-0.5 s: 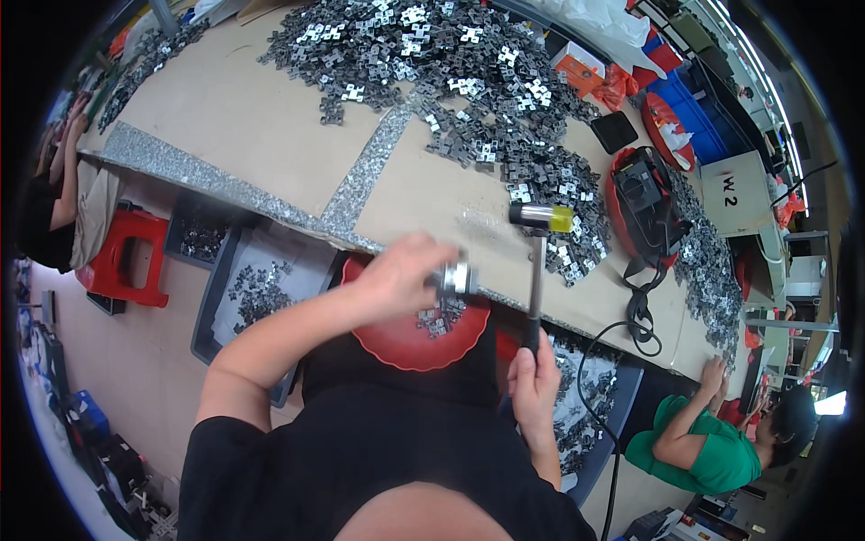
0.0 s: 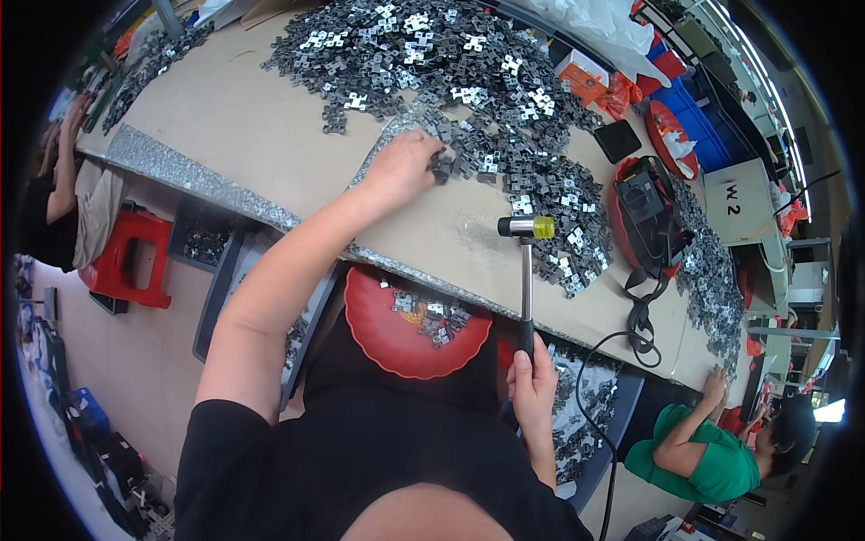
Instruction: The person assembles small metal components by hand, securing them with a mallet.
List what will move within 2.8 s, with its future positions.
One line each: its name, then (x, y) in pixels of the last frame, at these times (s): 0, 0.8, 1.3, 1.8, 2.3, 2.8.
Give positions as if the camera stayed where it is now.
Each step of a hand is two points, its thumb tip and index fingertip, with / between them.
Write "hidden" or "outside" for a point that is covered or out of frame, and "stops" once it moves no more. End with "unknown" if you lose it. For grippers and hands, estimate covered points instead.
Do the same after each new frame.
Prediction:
mallet with yellow and black head: (526, 281) (501, 284) (508, 289) (531, 283) (528, 287) (504, 289)
small metal hinge: (442, 164) (463, 233) (465, 263) hidden hidden hidden
small metal hinge: hidden hidden hidden (457, 154) (443, 203) (469, 244)
left hand: (426, 176)/(437, 151) (445, 248)/(458, 210) (438, 276)/(458, 241) (435, 160)/(452, 134) (426, 219)/(435, 179) (457, 261)/(474, 211)
right hand: (523, 354)/(529, 328) (509, 356)/(520, 335) (508, 364)/(514, 339) (527, 356)/(528, 331) (523, 358)/(528, 334) (507, 360)/(519, 341)

